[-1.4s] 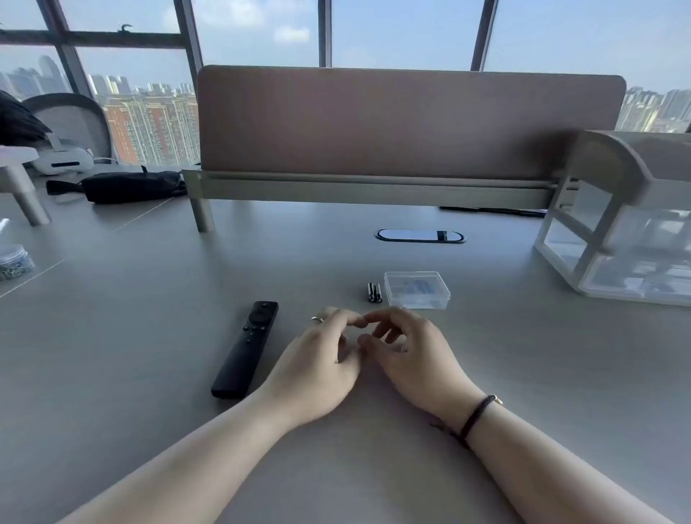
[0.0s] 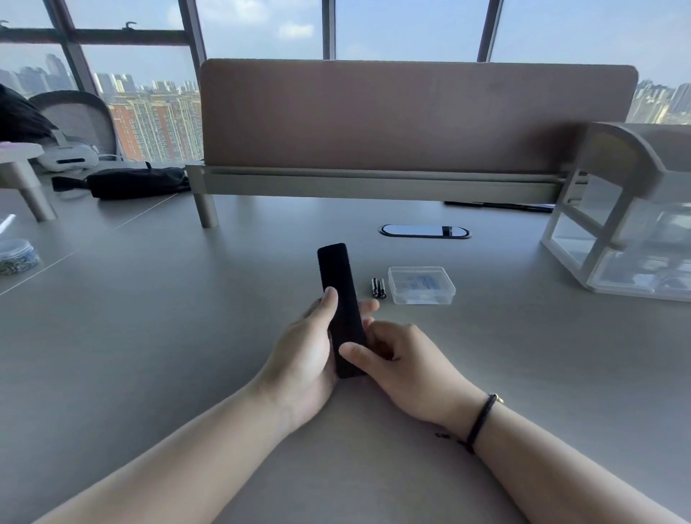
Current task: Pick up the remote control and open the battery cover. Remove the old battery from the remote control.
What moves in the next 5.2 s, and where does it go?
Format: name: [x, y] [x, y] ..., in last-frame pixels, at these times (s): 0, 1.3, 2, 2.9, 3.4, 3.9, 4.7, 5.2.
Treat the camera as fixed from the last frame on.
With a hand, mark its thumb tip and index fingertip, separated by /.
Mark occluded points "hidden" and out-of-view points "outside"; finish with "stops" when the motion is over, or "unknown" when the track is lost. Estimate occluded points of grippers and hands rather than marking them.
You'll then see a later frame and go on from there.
black remote control: [342, 310] [372, 305] [369, 310] [375, 302] [360, 297] [326, 289] [263, 268] [339, 294]
black battery cover: [350, 358] [349, 355] [353, 363] [356, 351] [359, 353] [367, 325] [331, 337] [325, 332]
black and gold battery: hidden hidden hidden hidden hidden hidden [303, 302] [359, 338]
black and gold battery: hidden hidden hidden hidden hidden hidden [295, 307] [344, 322]
left hand: [334, 290]/[361, 301] [361, 295]/[377, 341] [368, 311]/[374, 355] [365, 301]/[364, 367] [360, 308]/[374, 328] [349, 308]/[356, 291] [287, 276]/[290, 276] [358, 322]/[372, 317]
right hand: [345, 345]/[369, 366] [357, 327]/[358, 335] [376, 307]/[364, 342] [363, 322]/[365, 351] [363, 327]/[356, 309] [345, 348]/[366, 302] [350, 347]/[345, 325] [381, 321]/[381, 315]

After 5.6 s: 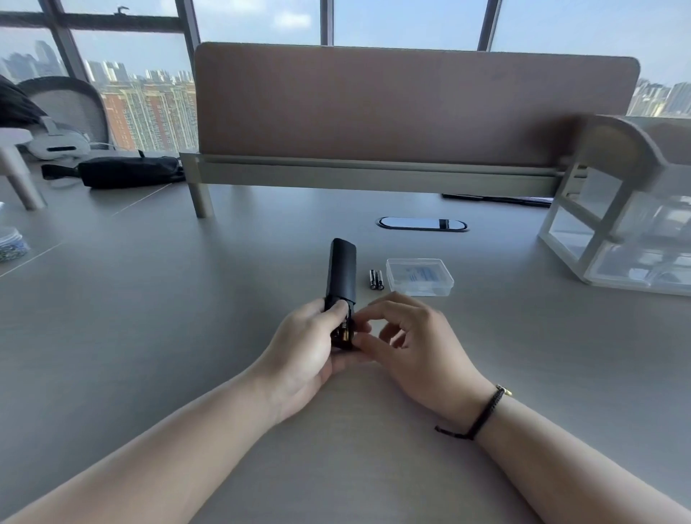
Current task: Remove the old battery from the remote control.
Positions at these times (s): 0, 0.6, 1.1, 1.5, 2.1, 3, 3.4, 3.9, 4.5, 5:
black remote control: [341, 293] [348, 296] [345, 297] [344, 297] [344, 298] [347, 291] [330, 286] [351, 288] [351, 290] [355, 294]
black and gold battery: [350, 328] [346, 329] [343, 331] [345, 324] [359, 321] [377, 318] [372, 335] stops
black and gold battery: [339, 333] [338, 330] [335, 332] hidden hidden hidden [325, 322] [342, 326] hidden hidden
left hand: [344, 301]/[363, 311] [346, 297]/[374, 313] [342, 299]/[370, 315] [345, 302]/[368, 318] [358, 312]/[376, 334] [354, 308]/[368, 313] [326, 285]/[351, 304] [347, 288]/[369, 324] [354, 299]/[367, 324] [356, 302]/[368, 336]
right hand: [357, 337]/[353, 328] [347, 347]/[345, 344] [351, 343]/[352, 347] [355, 340]/[353, 350] [365, 338]/[354, 341] [379, 325]/[376, 310] [361, 329]/[369, 314] [350, 334]/[352, 315] [347, 333]/[351, 318] [355, 317]/[359, 325]

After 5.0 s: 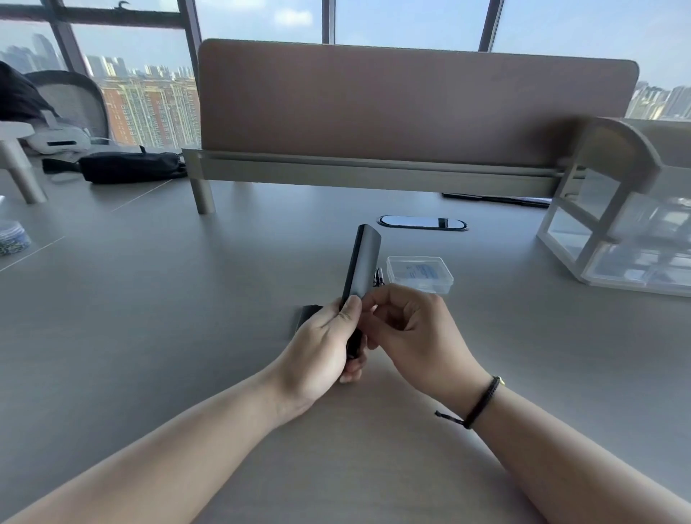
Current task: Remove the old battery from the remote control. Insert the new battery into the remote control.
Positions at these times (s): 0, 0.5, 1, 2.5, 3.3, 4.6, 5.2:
black remote control: [357, 290] [358, 288] [337, 272] [297, 259] [301, 260] [340, 266] [348, 283]
black and gold battery: hidden hidden [392, 308] [375, 327] stops
black and purple battery: [374, 276] [374, 276] [374, 276] [372, 275] [392, 302] [405, 299] [409, 299]
black and purple battery: [380, 277] [380, 277] [380, 277] hidden [416, 305] [428, 303] [429, 318]
left hand: [358, 298]/[369, 331] [358, 295]/[370, 328] [336, 277]/[358, 292] [309, 273]/[323, 275] [312, 272]/[327, 274] [321, 263]/[371, 287] [337, 275]/[372, 306]
right hand: [357, 312]/[361, 320] [362, 312]/[364, 320] [396, 292]/[403, 296] [389, 293]/[363, 275] [404, 304]/[397, 304] [416, 299]/[398, 290] [405, 298]/[402, 287]

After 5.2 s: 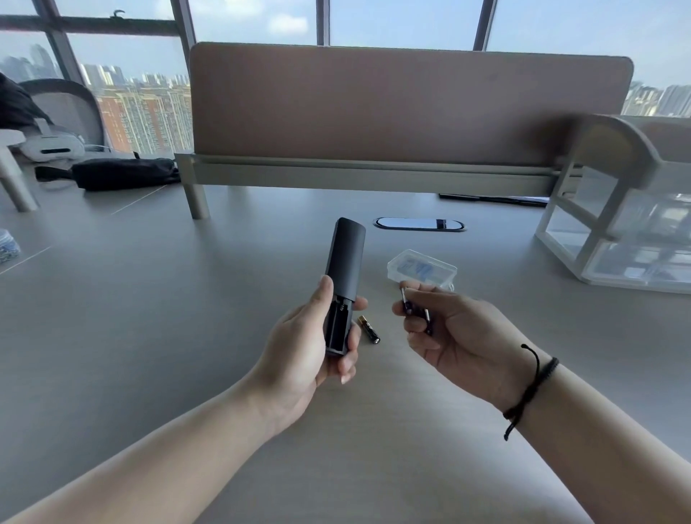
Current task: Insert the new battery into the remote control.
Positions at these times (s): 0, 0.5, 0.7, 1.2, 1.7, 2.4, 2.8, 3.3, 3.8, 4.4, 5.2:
black remote control: [342, 286] [347, 291] [350, 287] [348, 286] [348, 290] [360, 290] [340, 289] [344, 286] [346, 288] [357, 289] [363, 295]
black and purple battery: [406, 301] [397, 302] [373, 303] [368, 320] hidden hidden [349, 310] [352, 319] [351, 323] [364, 339] [368, 341]
black and purple battery: [426, 321] [427, 319] [422, 321] [407, 327] [400, 336] [402, 334] [405, 300] [423, 314] [400, 316] [371, 318] [370, 308]
left hand: [330, 278]/[368, 310] [340, 284]/[377, 313] [348, 290]/[382, 312] [364, 305]/[385, 305] [362, 305]/[381, 327] [368, 309]/[384, 339] [369, 314]/[371, 306] [365, 313]/[372, 310] [321, 268]/[374, 307] [347, 280]/[394, 341] [359, 288]/[385, 337]
right hand: [402, 301]/[399, 290] [390, 295]/[389, 290] [378, 304]/[400, 310] [369, 334]/[394, 342] [347, 351]/[356, 344] [349, 350]/[396, 338] [389, 305]/[378, 298] [401, 284]/[402, 293] [394, 292]/[403, 304] [369, 322]/[364, 317] [377, 306]/[365, 285]

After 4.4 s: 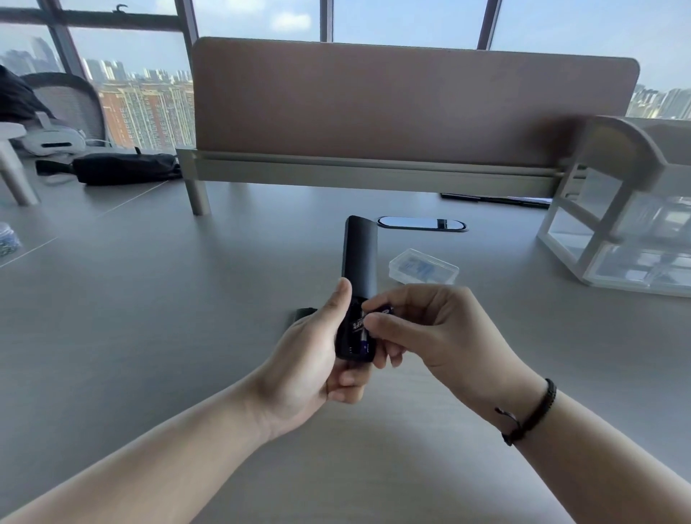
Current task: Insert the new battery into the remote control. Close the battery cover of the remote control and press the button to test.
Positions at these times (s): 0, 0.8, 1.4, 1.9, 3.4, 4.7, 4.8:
black remote control: [358, 287] [365, 293] [362, 290] [353, 283] [252, 246] [334, 277] [338, 274]
black battery cover: [306, 314] [306, 314] [306, 314] hidden [302, 328] [339, 321] [342, 320]
black and purple battery: [365, 338] [369, 340] [365, 339] hidden [282, 284] hidden hidden
black and purple battery: [373, 317] [372, 307] [365, 315] [341, 326] [275, 288] hidden hidden
left hand: [349, 279]/[396, 341] [362, 286]/[386, 336] [357, 282]/[392, 332] [357, 282]/[370, 317] [267, 259]/[281, 257] [325, 268]/[365, 281] [324, 264]/[373, 286]
right hand: [371, 321]/[365, 316] [379, 305]/[368, 284] [368, 315]/[376, 304] [345, 343]/[343, 330] [281, 393]/[282, 348] [325, 351]/[342, 303] [328, 351]/[342, 304]

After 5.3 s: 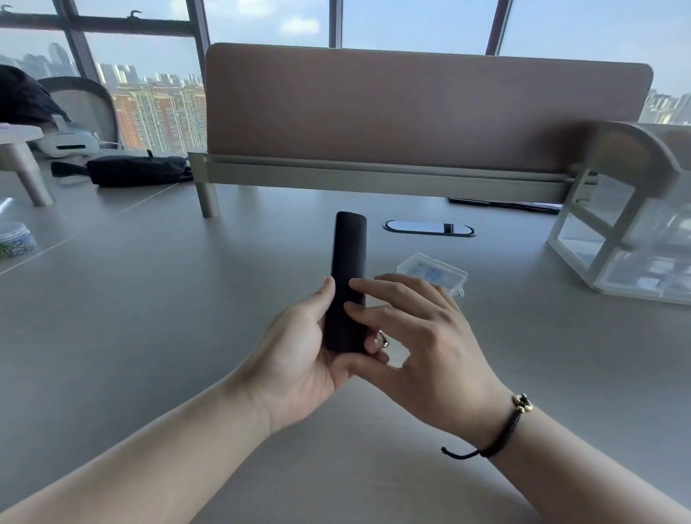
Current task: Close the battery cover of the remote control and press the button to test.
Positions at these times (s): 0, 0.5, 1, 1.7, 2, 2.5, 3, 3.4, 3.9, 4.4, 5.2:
black remote control: [347, 281] [345, 275] [344, 274] [280, 275] [261, 302] [323, 275] [375, 319] [372, 315] [374, 326] [383, 329] [371, 333]
left hand: [341, 272]/[386, 294] [341, 273]/[376, 284] [341, 272]/[376, 288] [286, 277]/[254, 298] [264, 308]/[236, 322] [342, 289]/[313, 300] [378, 319]/[399, 337] [377, 315]/[389, 336] [382, 314]/[398, 353] [385, 312]/[400, 352] [371, 299]/[393, 336]
right hand: [338, 355]/[350, 311] [344, 338]/[352, 310] [344, 330]/[352, 305] [364, 329]/[378, 281] [359, 358]/[362, 303] [362, 329]/[369, 293] [386, 295]/[405, 329] [387, 294]/[397, 329] [381, 303]/[380, 328] [390, 293]/[398, 326] [394, 295]/[390, 324]

